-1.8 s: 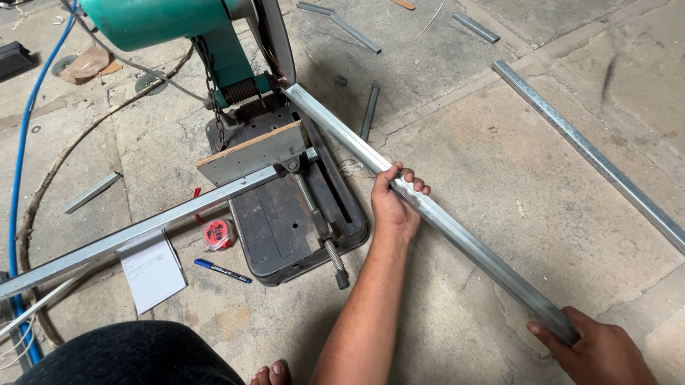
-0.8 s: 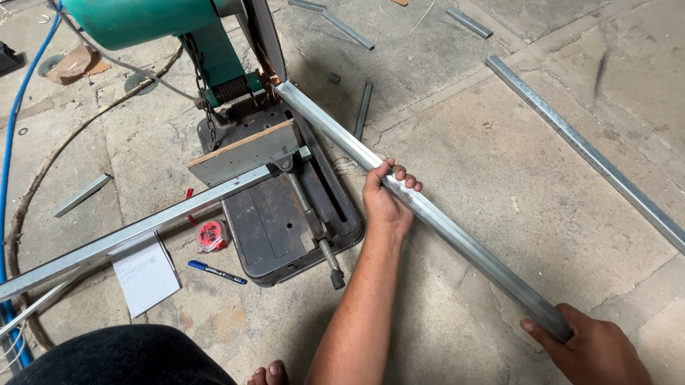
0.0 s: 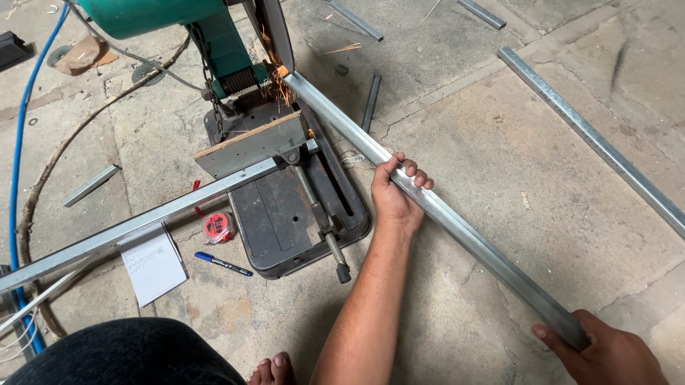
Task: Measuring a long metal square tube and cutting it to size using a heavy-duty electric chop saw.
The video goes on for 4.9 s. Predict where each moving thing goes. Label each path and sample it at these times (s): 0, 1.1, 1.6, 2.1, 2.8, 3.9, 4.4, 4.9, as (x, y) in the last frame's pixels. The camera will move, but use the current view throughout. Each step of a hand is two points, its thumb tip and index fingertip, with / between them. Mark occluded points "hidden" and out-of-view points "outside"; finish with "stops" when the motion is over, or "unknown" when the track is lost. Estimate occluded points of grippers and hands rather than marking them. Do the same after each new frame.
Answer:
right hand: (542, 338)/(577, 347) (544, 338)/(578, 347) (546, 339)/(578, 345) (545, 338)/(578, 345) (546, 337)/(578, 341) (545, 338)/(574, 341) (540, 339)/(563, 339) (535, 344)/(552, 348)

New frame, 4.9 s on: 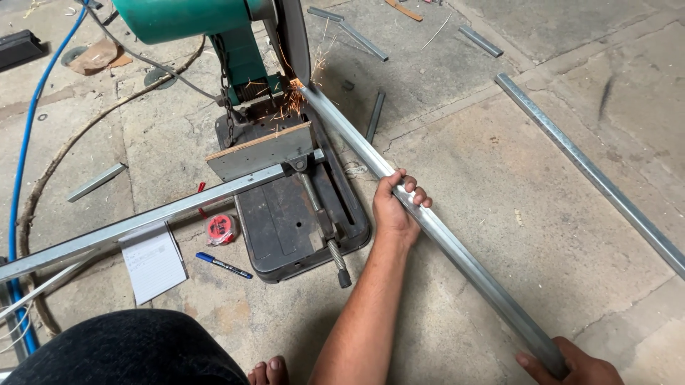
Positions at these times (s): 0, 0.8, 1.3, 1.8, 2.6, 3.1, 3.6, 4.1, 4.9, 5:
long galvanized metal square tube: (432, 226) (430, 230) (426, 229) (427, 229) (434, 229) (434, 226) (443, 228) (442, 229) (450, 233) (449, 229)
left hand: (396, 173)/(402, 173) (393, 176)/(398, 175) (389, 175)/(395, 175) (392, 174)/(398, 175) (400, 180)/(406, 177) (403, 172)/(409, 177) (428, 170)/(408, 180) (427, 181)/(409, 185) (430, 175)/(413, 179) (431, 170)/(415, 176)
right hand: (524, 356)/(539, 361) (521, 361)/(538, 361) (515, 360)/(532, 360) (520, 367)/(535, 361) (522, 359)/(540, 360) (521, 349)/(525, 353) (554, 339)/(538, 351) (559, 340)/(546, 354) (557, 339)/(546, 358) (556, 335)/(544, 355)

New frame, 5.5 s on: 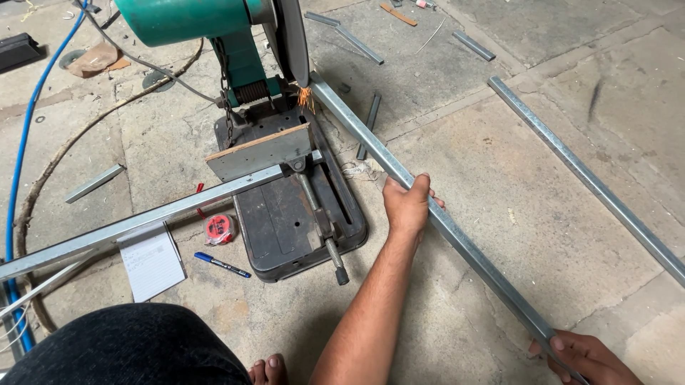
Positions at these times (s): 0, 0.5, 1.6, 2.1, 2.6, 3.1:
long galvanized metal square tube: (446, 227) (447, 225) (446, 230) (434, 233) (426, 230) (431, 224)
left hand: (425, 177)/(413, 175) (428, 182)/(418, 180) (426, 186)/(416, 184) (401, 183)/(394, 184) (392, 168)/(395, 183) (400, 163)/(401, 174)
right hand: (555, 332)/(543, 351) (559, 334)/(548, 353) (560, 333)/(554, 352) (537, 348)/(553, 351) (524, 354)/(532, 349) (528, 348)/(537, 353)

